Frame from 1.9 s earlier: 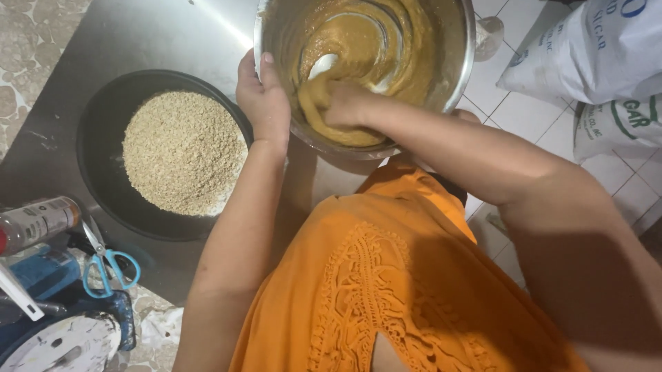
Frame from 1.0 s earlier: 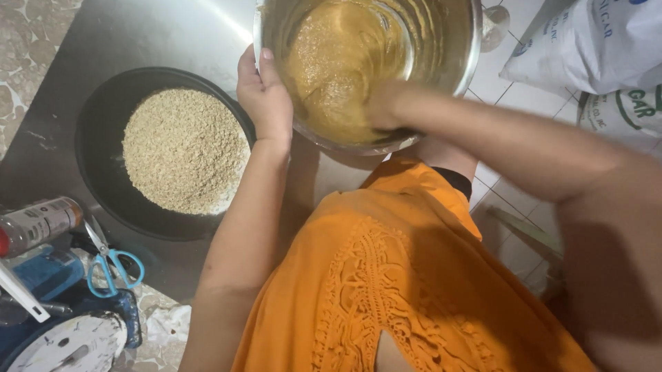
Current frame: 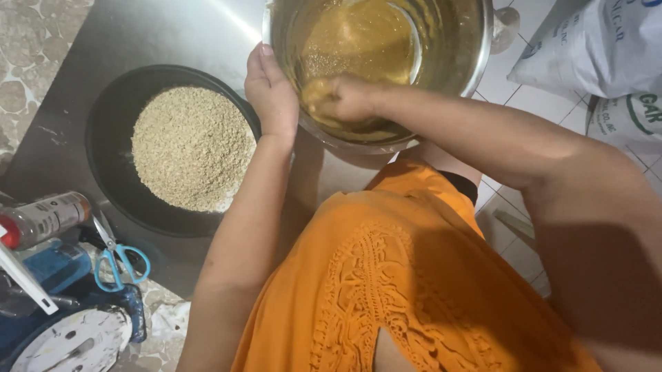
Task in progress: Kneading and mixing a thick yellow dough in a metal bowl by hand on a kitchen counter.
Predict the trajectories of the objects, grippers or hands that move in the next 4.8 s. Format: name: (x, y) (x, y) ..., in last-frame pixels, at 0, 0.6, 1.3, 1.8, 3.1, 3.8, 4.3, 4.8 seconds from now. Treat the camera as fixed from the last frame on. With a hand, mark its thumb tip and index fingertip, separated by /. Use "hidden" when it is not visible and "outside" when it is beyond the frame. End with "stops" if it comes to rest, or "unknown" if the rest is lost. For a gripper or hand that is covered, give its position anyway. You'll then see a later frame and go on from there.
thick yellow dough: (357, 54) (349, 75) (355, 62) (370, 61) (355, 57) (359, 53) (360, 55) (357, 60)
right hand: (313, 108)/(302, 98) (372, 40)/(358, 23) (325, 97)/(318, 99) (306, 68)/(297, 53) (331, 105)/(325, 104) (314, 80)/(311, 79) (317, 84)/(312, 69) (323, 25)/(318, 23)

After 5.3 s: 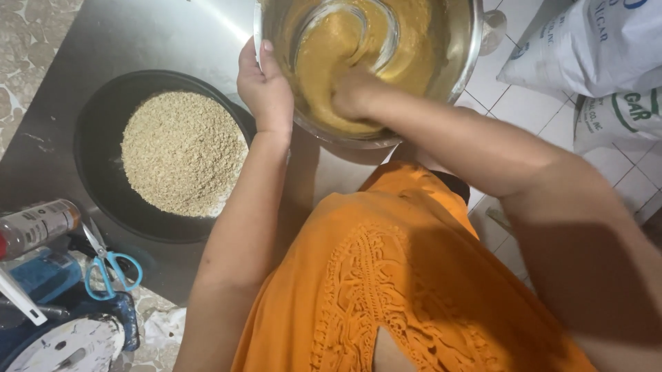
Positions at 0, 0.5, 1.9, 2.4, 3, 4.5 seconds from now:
thick yellow dough: (357, 60) (351, 62) (358, 59) (352, 66) (353, 67) (360, 42)
right hand: (341, 91)/(342, 77) (362, 58)/(356, 42) (329, 93)/(327, 98) (337, 54)/(337, 46) (351, 44)/(356, 24) (277, 35)/(285, 27)

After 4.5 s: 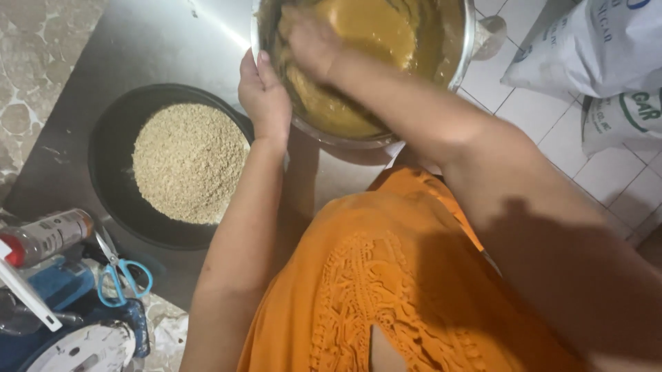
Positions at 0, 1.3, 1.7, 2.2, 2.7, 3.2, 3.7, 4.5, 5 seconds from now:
stainless steel mixing bowl: (363, 50) (367, 76) (352, 77) (343, 64) (350, 53) (363, 40) (361, 37) (357, 36) (355, 39)
thick yellow dough: (360, 52) (350, 81) (331, 71) (321, 58) (342, 52) (354, 40) (350, 36) (343, 40) (340, 41)
left hand: (260, 56)/(255, 47) (269, 35)/(270, 17) (246, 66)/(248, 47) (236, 71)/(239, 58) (240, 65)/(239, 54) (254, 52)/(254, 44) (249, 49)/(252, 41) stops
right hand: (280, 48)/(288, 40) (387, 64)/(385, 67) (308, 58)/(287, 59) (280, 28)/(269, 24) (273, 59)/(270, 62) (277, 52)/(281, 47) (290, 84)/(298, 75) (311, 106)/(311, 101) (308, 108)/(313, 99)

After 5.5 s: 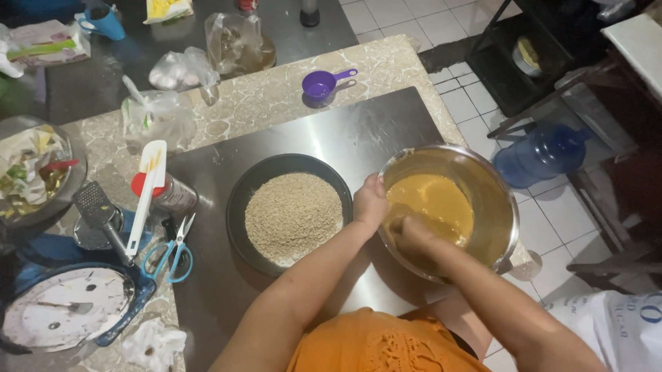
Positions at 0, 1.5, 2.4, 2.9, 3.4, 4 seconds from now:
right hand: (391, 242)/(391, 238) (383, 227)/(389, 222) (383, 223)/(384, 221) (386, 195)/(385, 197) (386, 221)/(384, 216) (387, 186)/(388, 188)

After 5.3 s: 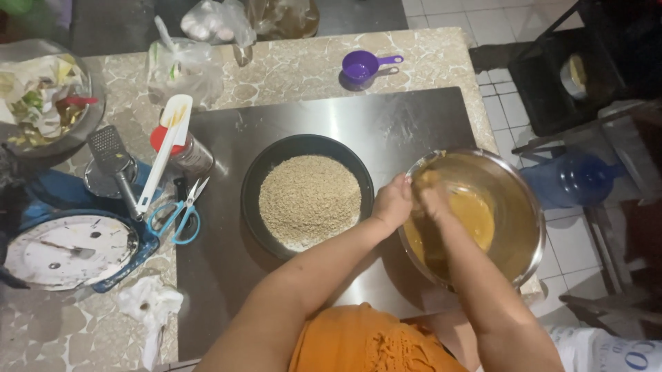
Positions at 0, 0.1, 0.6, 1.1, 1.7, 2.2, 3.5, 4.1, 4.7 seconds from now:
thick yellow dough: (455, 219) (455, 219) (454, 227) (440, 231) (449, 227) (453, 227) (443, 226) (441, 225) (445, 230)
right hand: (416, 196)/(420, 181) (407, 214)/(406, 199) (400, 216)/(407, 219) (436, 237)/(456, 222) (427, 218)/(421, 225) (400, 220)/(409, 215) (409, 228)/(412, 229) (424, 191)/(429, 187) (430, 188)/(441, 181)

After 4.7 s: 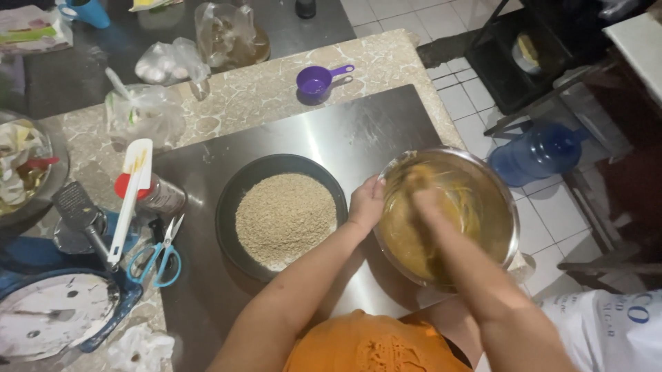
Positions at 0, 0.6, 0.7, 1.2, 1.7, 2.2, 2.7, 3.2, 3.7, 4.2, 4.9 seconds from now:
thick yellow dough: (424, 219) (430, 216) (430, 219) (440, 211) (431, 219) (427, 222) (438, 217) (427, 228) (430, 219) (429, 219) (426, 213)
right hand: (402, 182)/(412, 173) (393, 220)/(390, 208) (404, 214)/(402, 202) (394, 231)/(400, 228) (421, 220)/(431, 205) (408, 222)/(408, 219) (379, 219)/(379, 211) (438, 216)/(446, 214) (384, 215)/(393, 211) (440, 219)/(444, 201) (406, 219)/(413, 216)

